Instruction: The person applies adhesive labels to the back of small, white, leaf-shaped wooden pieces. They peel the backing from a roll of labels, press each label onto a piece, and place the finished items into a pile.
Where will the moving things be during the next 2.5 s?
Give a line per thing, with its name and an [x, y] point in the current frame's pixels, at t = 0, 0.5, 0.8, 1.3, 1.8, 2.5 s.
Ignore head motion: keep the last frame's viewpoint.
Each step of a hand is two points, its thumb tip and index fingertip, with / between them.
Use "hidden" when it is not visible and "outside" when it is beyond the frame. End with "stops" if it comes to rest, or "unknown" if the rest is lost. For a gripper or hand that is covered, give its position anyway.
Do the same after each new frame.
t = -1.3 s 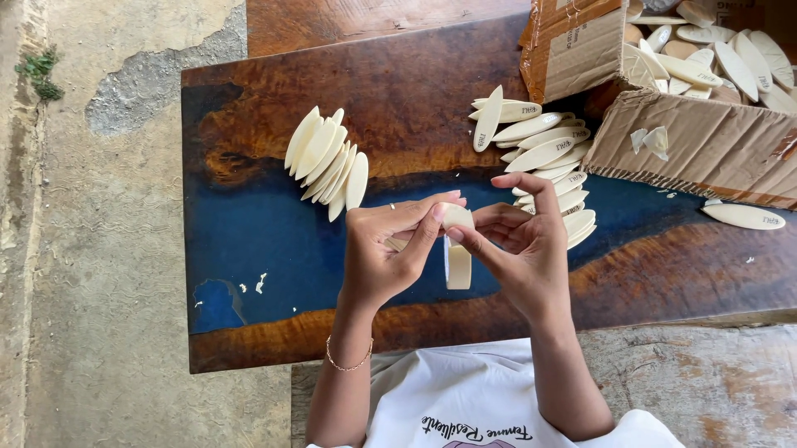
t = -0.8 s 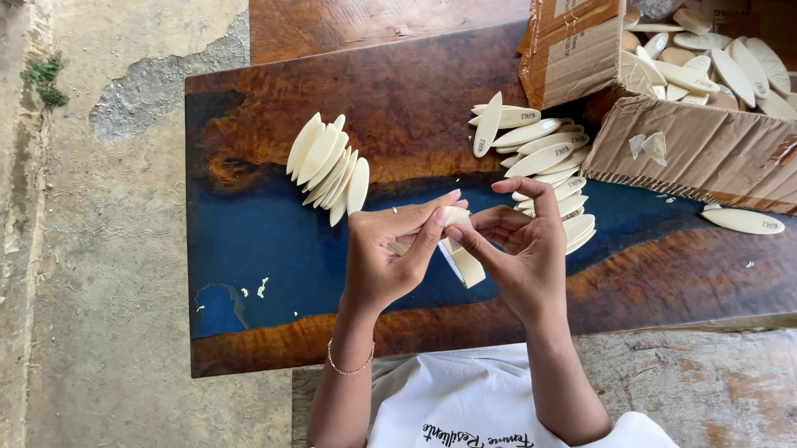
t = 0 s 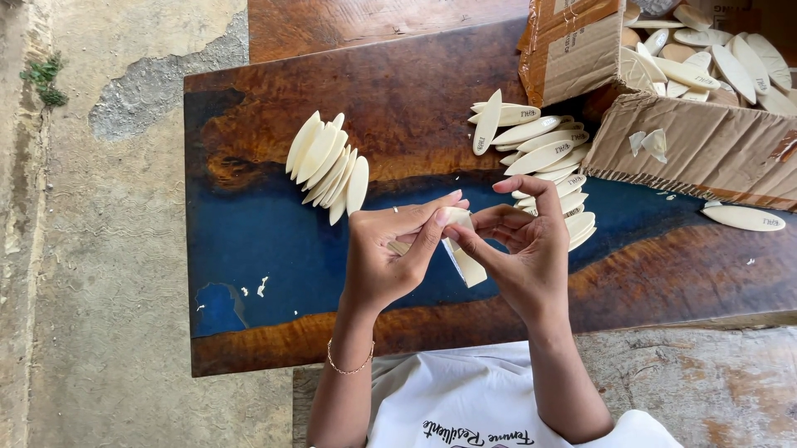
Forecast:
roll of cream adhesive tape: [464, 260] [462, 256] [440, 254] [450, 264] [471, 267] [474, 270]
white leaf-shaped wooden piece: [422, 235] [422, 229] [414, 222] stops
left hand: [445, 212]/[462, 194] [444, 214]/[453, 184] [436, 206]/[448, 176] [436, 200]/[449, 172] [435, 202]/[445, 175] [439, 206]/[449, 181]
right hand: [455, 234]/[496, 184] [456, 232]/[491, 188] [446, 232]/[463, 213] [452, 229]/[461, 225] [447, 224]/[466, 222] [449, 225]/[466, 221]

